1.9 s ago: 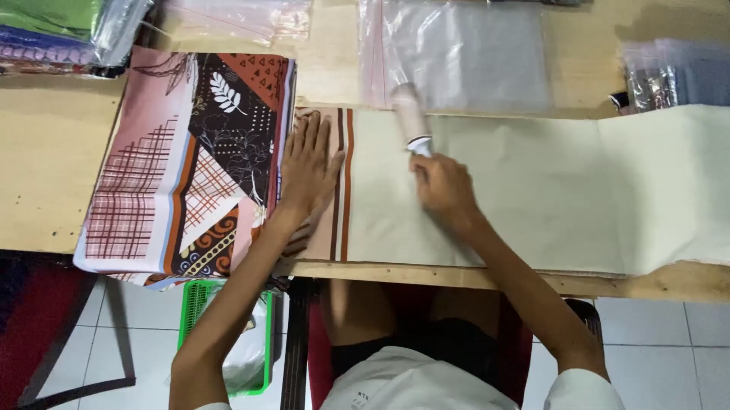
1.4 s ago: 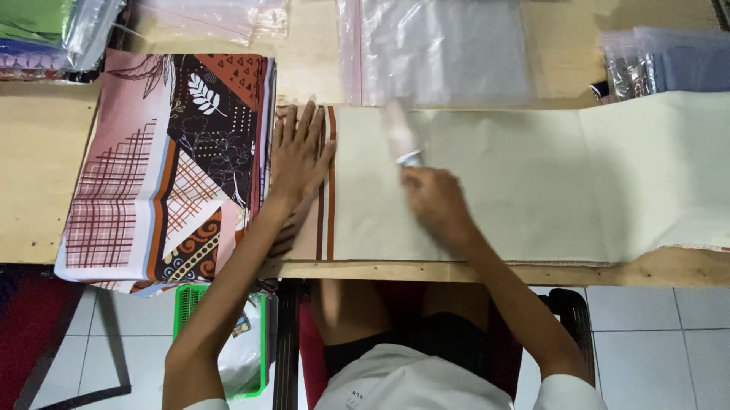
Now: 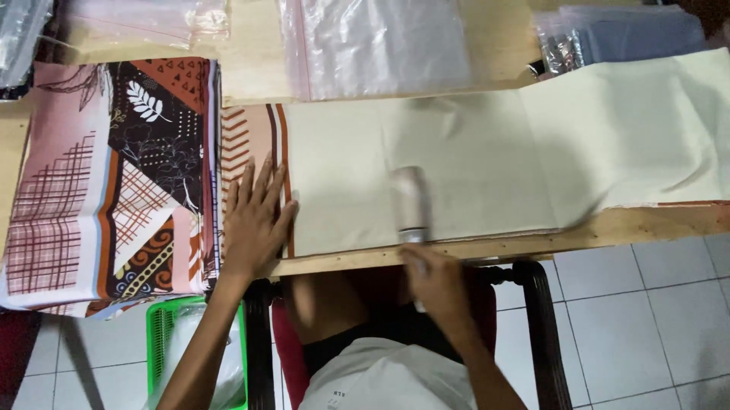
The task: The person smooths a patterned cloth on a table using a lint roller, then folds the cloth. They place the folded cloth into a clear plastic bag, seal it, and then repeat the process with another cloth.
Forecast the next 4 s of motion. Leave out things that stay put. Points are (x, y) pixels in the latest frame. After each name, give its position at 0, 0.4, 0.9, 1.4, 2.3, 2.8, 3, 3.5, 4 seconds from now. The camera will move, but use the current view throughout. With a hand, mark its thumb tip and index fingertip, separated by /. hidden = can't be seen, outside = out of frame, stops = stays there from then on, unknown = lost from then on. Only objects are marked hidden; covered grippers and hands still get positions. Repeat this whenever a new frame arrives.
lint roller with white handle: (412, 222) (352, 241) (487, 225) (281, 203) (274, 147) (269, 277) (286, 286) (297, 256) (399, 239)
left hand: (299, 202)/(287, 166) (299, 200)/(286, 161) (302, 209)/(287, 167) (348, 282)/(346, 237) (237, 124)/(237, 107) (285, 135)/(282, 130) (272, 151)/(280, 142) (230, 190)/(257, 175) (292, 214)/(284, 177)
right hand: (408, 258)/(399, 251) (352, 285)/(343, 280) (473, 259)/(467, 252) (316, 205)/(293, 194) (292, 153)/(291, 142) (298, 282)/(300, 270) (315, 307)/(308, 291) (296, 294)/(289, 288) (403, 271)/(395, 283)

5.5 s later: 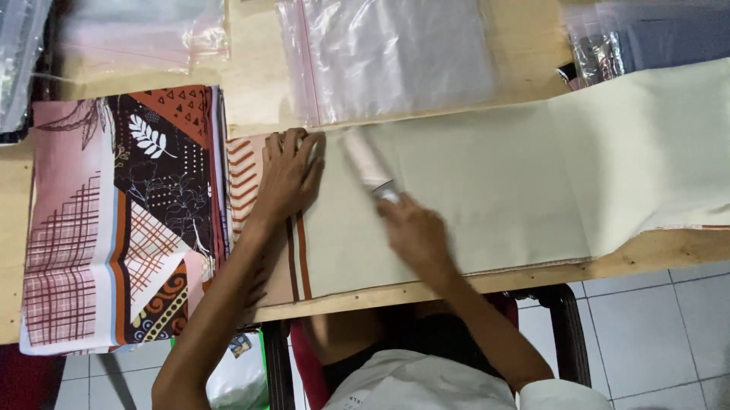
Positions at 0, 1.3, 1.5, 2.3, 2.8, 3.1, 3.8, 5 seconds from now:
lint roller with white handle: (375, 175) (431, 204) (488, 190) (417, 262) (568, 244) (442, 268) (420, 272) (547, 134)
left hand: (320, 162)/(321, 143) (331, 165)/(323, 140) (337, 171)/(323, 140) (357, 195)/(350, 161) (374, 238)/(370, 196) (374, 239)/(365, 196) (376, 242)/(368, 193) (380, 152)/(385, 129)
right hand: (389, 215)/(381, 216) (431, 240)/(422, 232) (479, 232)/(468, 229) (417, 302)/(408, 301) (557, 279)/(545, 271) (443, 309)/(433, 299) (429, 314)/(418, 303) (542, 171)/(526, 168)

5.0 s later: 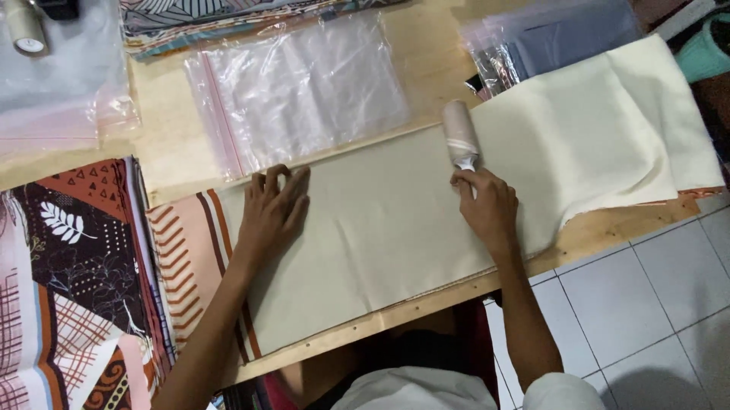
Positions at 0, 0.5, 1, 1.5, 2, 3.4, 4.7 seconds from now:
lint roller with white handle: (463, 148) (450, 153) (373, 229) (407, 229) (502, 214) (322, 261) (304, 220)
left hand: (306, 196)/(308, 171) (304, 196)/(307, 172) (306, 197)/(308, 173) (307, 198)/(309, 175) (306, 199)/(307, 176) (327, 352)/(328, 299) (378, 346)/(378, 298)
right hand: (466, 183)/(452, 182) (447, 190)/(440, 185) (391, 265)/(377, 260) (410, 270)/(403, 269) (497, 251)/(484, 248) (353, 273)/(354, 252) (334, 223)/(323, 206)

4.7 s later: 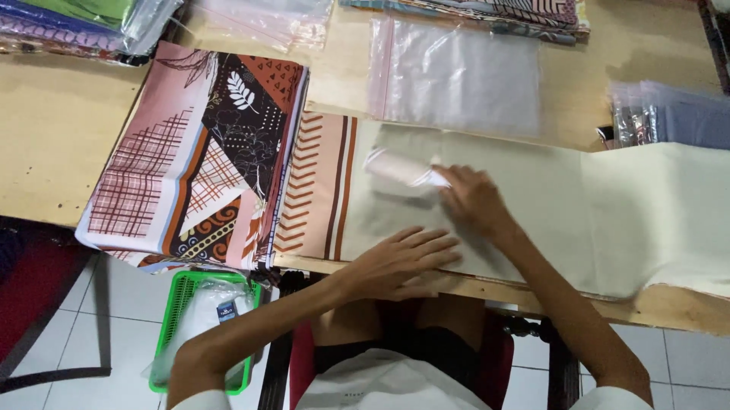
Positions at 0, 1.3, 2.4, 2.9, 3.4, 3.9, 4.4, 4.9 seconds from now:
lint roller with white handle: (415, 173) (429, 167) (470, 193) (402, 227) (501, 244) (483, 257) (423, 259) (593, 297)
left hand: (439, 298)/(460, 256) (353, 142)/(362, 127) (355, 141)/(361, 127) (363, 190)/(356, 161) (354, 193)/(346, 161) (347, 190)/(345, 158) stops
right hand: (441, 185)/(434, 170) (423, 203)/(411, 201) (461, 227)/(452, 220) (405, 278)/(390, 264) (485, 281)/(474, 271) (466, 290)/(461, 280) (418, 304)/(409, 299) (572, 330)/(557, 320)

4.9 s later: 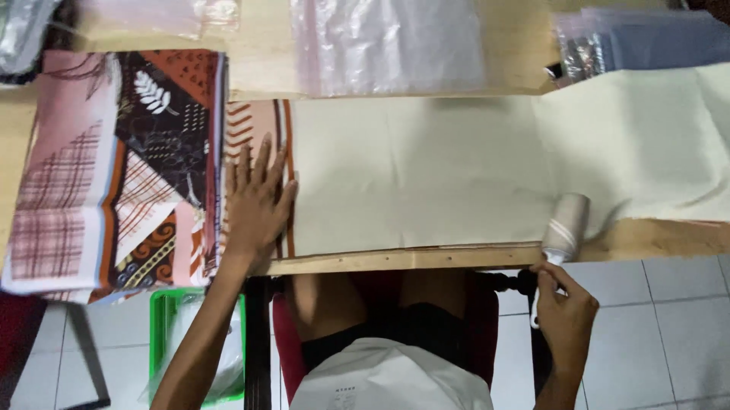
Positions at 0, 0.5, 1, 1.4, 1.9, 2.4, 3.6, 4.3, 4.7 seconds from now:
lint roller with white handle: (561, 241) (290, 207) (274, 106) (283, 108) (266, 196) (278, 268) (471, 120) (417, 29) (417, 29)
left hand: (295, 182)/(285, 145) (307, 275)/(306, 236) (303, 280)/(301, 238) (218, 116)/(227, 114) (279, 111)/(275, 119) (213, 124)/(256, 118) (271, 206)/(238, 184) (271, 199)/(236, 187) (269, 217)/(250, 220)
right hand: (545, 278)/(530, 271) (335, 217)/(317, 198) (312, 113)/(295, 99) (321, 119)/(304, 103) (304, 199)/(296, 193) (302, 302)/(290, 291) (476, 155)/(457, 159) (344, 77)/(346, 49) (255, 108)/(249, 105)

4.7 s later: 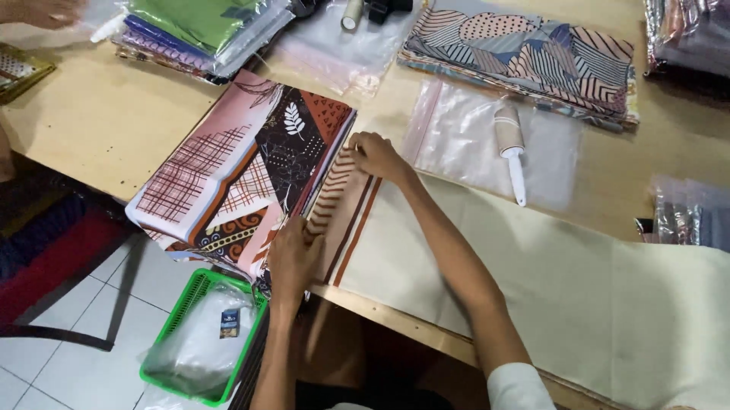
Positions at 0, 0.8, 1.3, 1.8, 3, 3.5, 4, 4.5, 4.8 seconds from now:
lint roller with white handle: (510, 143) (510, 143) (510, 143) (510, 143) (510, 143) (510, 143) (510, 143) (527, 146) (583, 149)
cream cloth with brown patterned border: (536, 290) (584, 311) (587, 306) (595, 312) (616, 315) (628, 315) (625, 313) (624, 314) (641, 317)
left hand: (326, 241)/(310, 237) (432, 304)/(455, 273) (453, 321)/(478, 299) (507, 329)/(522, 324) (517, 334)/(555, 319) (474, 204)/(480, 177) (467, 194)/(469, 187) (462, 186)/(465, 183) (453, 183)/(465, 182)
right hand: (353, 155)/(350, 151) (466, 161)/(455, 169) (437, 179)/(450, 183) (443, 186)/(446, 191) (481, 205)/(478, 184) (518, 212)/(519, 195) (527, 213)/(531, 201) (528, 173)/(538, 184) (575, 182)/(585, 184)

